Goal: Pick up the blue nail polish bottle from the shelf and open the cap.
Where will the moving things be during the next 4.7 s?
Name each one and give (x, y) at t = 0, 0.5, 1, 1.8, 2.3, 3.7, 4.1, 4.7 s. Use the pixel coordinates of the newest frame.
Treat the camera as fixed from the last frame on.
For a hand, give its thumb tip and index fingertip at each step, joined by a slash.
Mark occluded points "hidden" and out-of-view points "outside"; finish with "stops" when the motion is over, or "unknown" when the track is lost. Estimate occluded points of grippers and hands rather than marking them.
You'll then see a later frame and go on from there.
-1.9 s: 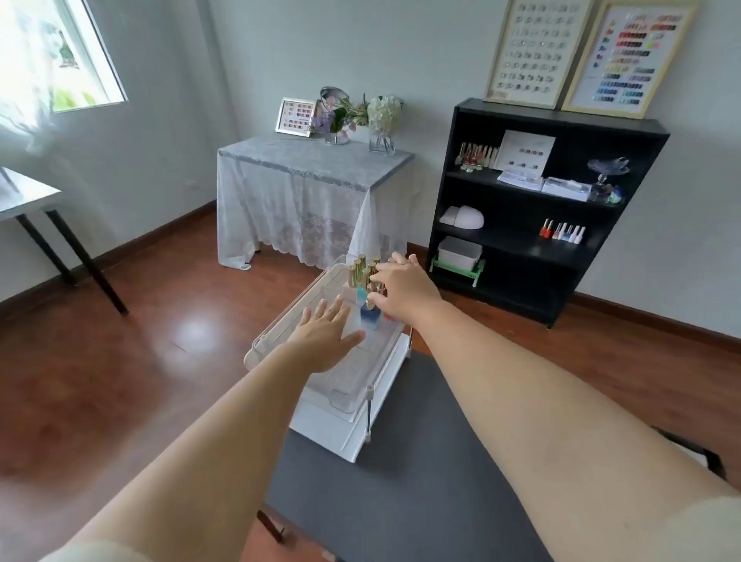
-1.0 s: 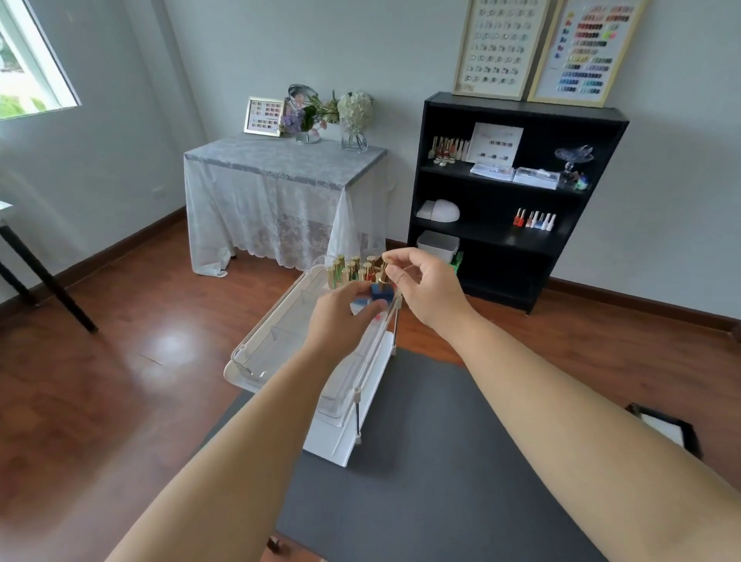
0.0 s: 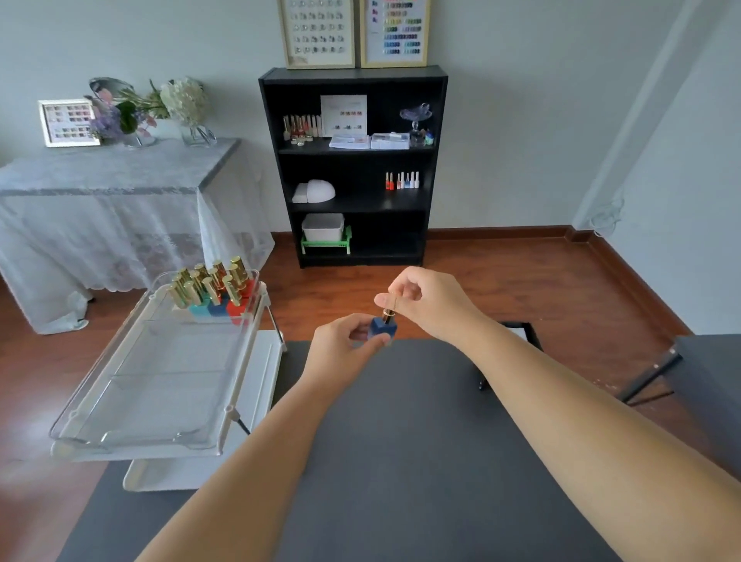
blue nail polish bottle: (383, 328) (383, 345) (378, 356) (373, 370) (372, 373) (367, 367) stops
gold nail polish cap with brush: (389, 313) (390, 324) (386, 337) (384, 357) (390, 354) (400, 344) (403, 344) (405, 350)
left hand: (385, 338)/(381, 325) (386, 355)/(383, 334) (381, 366)/(376, 343) (377, 379)/(373, 360) (377, 380)/(373, 360) (372, 373)/(370, 357) stops
right hand: (377, 295)/(389, 293) (395, 322)/(380, 306) (385, 333)/(381, 330) (377, 341)/(387, 344) (378, 351)/(383, 343) (406, 338)/(392, 336) (408, 341)/(399, 334) (412, 349)/(403, 343)

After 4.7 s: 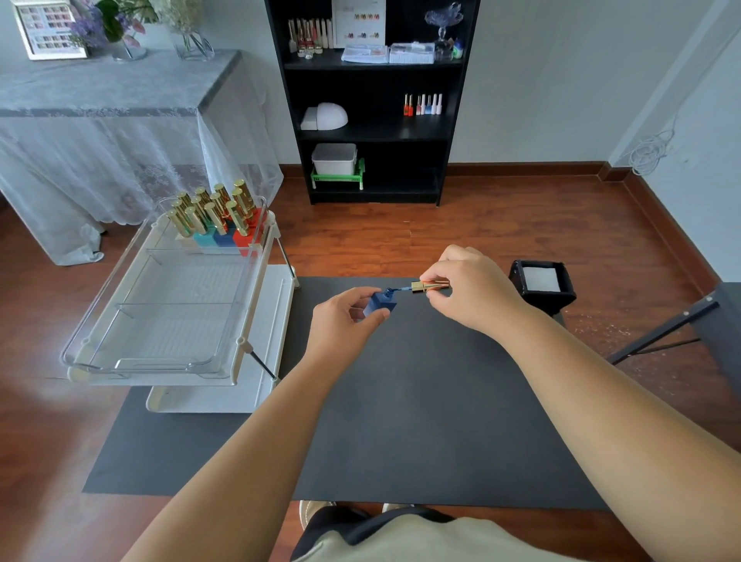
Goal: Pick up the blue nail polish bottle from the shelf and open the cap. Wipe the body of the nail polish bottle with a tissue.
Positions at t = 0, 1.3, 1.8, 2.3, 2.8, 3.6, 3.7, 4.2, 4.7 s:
blue nail polish bottle: (380, 302) (366, 330) (371, 331) (401, 297) (476, 297) (462, 296) (463, 296) (467, 297) (457, 301)
gold nail polish cap with brush: (426, 286) (405, 350) (406, 353) stops
white tissue pad: (541, 278) (541, 278) (541, 278) (541, 278) (541, 278) (530, 276) (532, 276) (530, 272) (516, 275)
left hand: (385, 309)/(383, 291) (367, 337)/(363, 323) (372, 337)/(369, 323) (404, 305)/(403, 289) (481, 307)/(482, 287) (467, 307)/(466, 287) (468, 306)/(466, 287) (469, 309)/(471, 288) (459, 313)/(459, 291)
right hand: (434, 286)/(424, 279) (403, 364)/(405, 357) (405, 368)/(402, 352) (454, 337)/(445, 307) (559, 284)/(561, 293) (558, 282)/(546, 287) (558, 278)/(548, 285) (556, 270)/(542, 275) (523, 279)/(521, 266)

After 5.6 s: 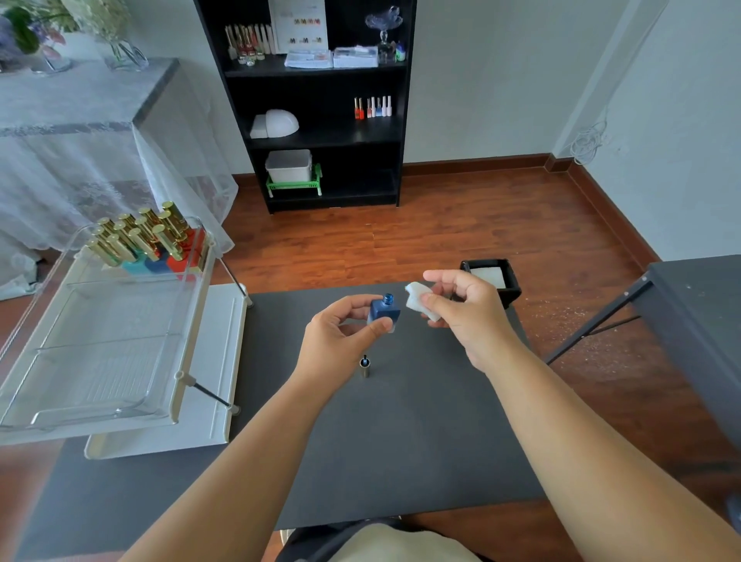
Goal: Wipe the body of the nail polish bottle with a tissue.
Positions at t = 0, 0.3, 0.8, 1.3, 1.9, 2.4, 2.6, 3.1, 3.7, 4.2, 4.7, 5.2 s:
blue nail polish bottle: (384, 311) (381, 327) (364, 327) (361, 333) (365, 336) (372, 345) (371, 348) (358, 323) (372, 329) (374, 326) (387, 332) (387, 332)
white tissue pad: (420, 299) (397, 301) (380, 319) (375, 330) (385, 339) (386, 345) (385, 340) (379, 317) (389, 319) (396, 320) (405, 321) (405, 319)
left hand: (391, 319)/(387, 299) (388, 332)/(384, 313) (376, 337)/(370, 316) (374, 341)/(373, 322) (372, 348)/(379, 320) (374, 350)/(386, 327) (370, 348)/(382, 321) (376, 346)/(357, 305) (379, 344)/(372, 309) (378, 332)/(383, 338) (375, 320)/(407, 334) (373, 319)/(410, 331)
right hand: (420, 293)/(423, 273) (397, 300)/(395, 289) (402, 312)/(379, 305) (371, 321)/(375, 311) (384, 335)/(376, 326) (385, 340)/(377, 331) (384, 335)/(376, 328) (381, 310)/(373, 306) (389, 310)/(381, 310) (394, 311)/(384, 306) (403, 313)/(395, 308) (408, 307)/(398, 304)

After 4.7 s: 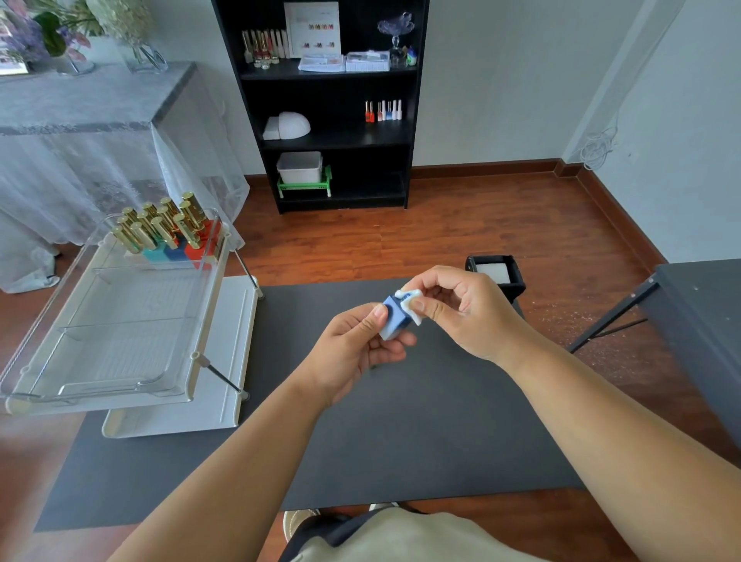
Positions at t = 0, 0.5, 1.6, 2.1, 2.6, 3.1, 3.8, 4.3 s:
blue nail polish bottle: (394, 317) (393, 317) (383, 316) (369, 299) (358, 298) (358, 321) (355, 300) (361, 297)
white tissue pad: (411, 305) (411, 301) (398, 297) (391, 277) (371, 286) (369, 302) (369, 288) (377, 283)
left hand: (383, 306)/(412, 320) (381, 304)/(415, 316) (389, 322)/(388, 308) (362, 301)/(374, 297) (359, 302)/(367, 297) (352, 307)/(382, 317) (362, 306)/(354, 283) (357, 297)/(370, 291)
right hand: (409, 299)/(402, 294) (414, 291)/(405, 288) (396, 290)/(396, 293) (397, 269)/(392, 262) (368, 279)/(362, 274) (365, 292)/(355, 291) (371, 277)/(364, 274) (376, 278)/(367, 269)

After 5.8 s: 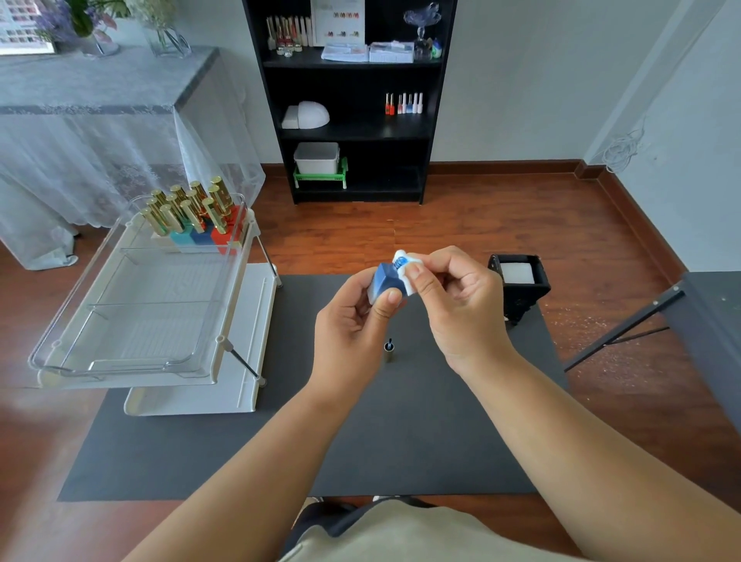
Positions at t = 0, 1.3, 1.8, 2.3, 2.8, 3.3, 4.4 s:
blue nail polish bottle: (387, 282) (385, 293) (376, 283) (380, 272) (378, 271) (371, 269) (395, 293)
white tissue pad: (406, 270) (399, 283) (393, 270) (401, 255) (391, 245) (385, 247) (392, 267)
left hand: (393, 289)/(397, 272) (392, 299)/(396, 277) (386, 286)/(384, 268) (383, 278)/(387, 261) (388, 275)/(392, 261) (379, 274)/(375, 259) (381, 290)/(413, 291)
right hand: (412, 266)/(411, 275) (405, 283)/(398, 273) (399, 274)/(402, 277) (411, 259)/(416, 268) (398, 252)/(394, 238) (392, 243)/(385, 242) (405, 256)/(388, 272)

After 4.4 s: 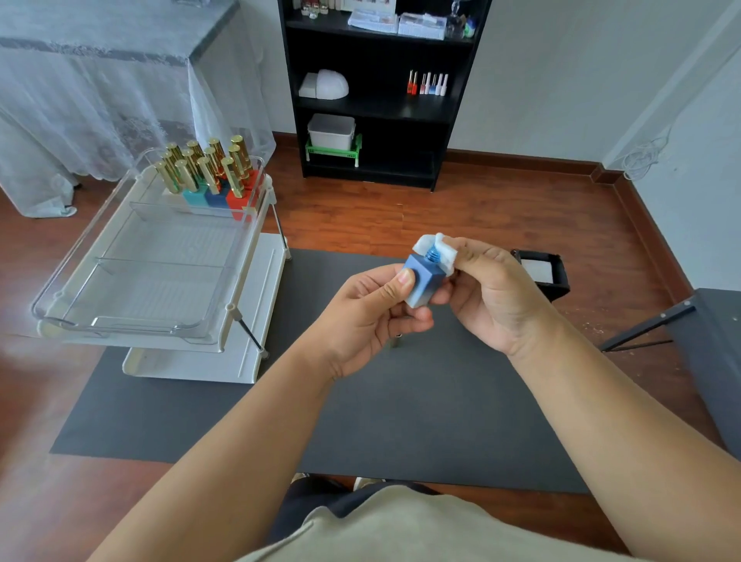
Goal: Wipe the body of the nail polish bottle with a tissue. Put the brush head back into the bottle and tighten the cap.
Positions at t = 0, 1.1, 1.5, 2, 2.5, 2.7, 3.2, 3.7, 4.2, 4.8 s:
blue nail polish bottle: (423, 278) (399, 299) (395, 308) (383, 321) (371, 330) (371, 331) (367, 322) (370, 313) stops
gold nail polish cap with brush: (397, 341) (397, 341) (397, 341) (397, 341) (399, 331) (399, 331) (422, 299) (448, 277) (438, 283) (433, 290)
white tissue pad: (438, 249) (445, 336) (433, 351) stops
left hand: (408, 273)/(442, 278) (401, 307)/(406, 296) (398, 313)/(399, 303) (384, 326)/(385, 317) (371, 338)/(373, 328) (373, 336)/(376, 328) (370, 327)/(369, 315) (370, 317)/(370, 306) (373, 315)/(374, 298) (374, 318)/(373, 300)
right hand: (438, 240)/(416, 256) (442, 333)/(434, 327) (433, 344)/(427, 337) (428, 336)/(418, 324) (386, 349)/(390, 333) (389, 344)/(393, 334) (417, 322)/(416, 314) (442, 299)/(444, 284) (439, 300)/(435, 283) (434, 301)/(429, 289)

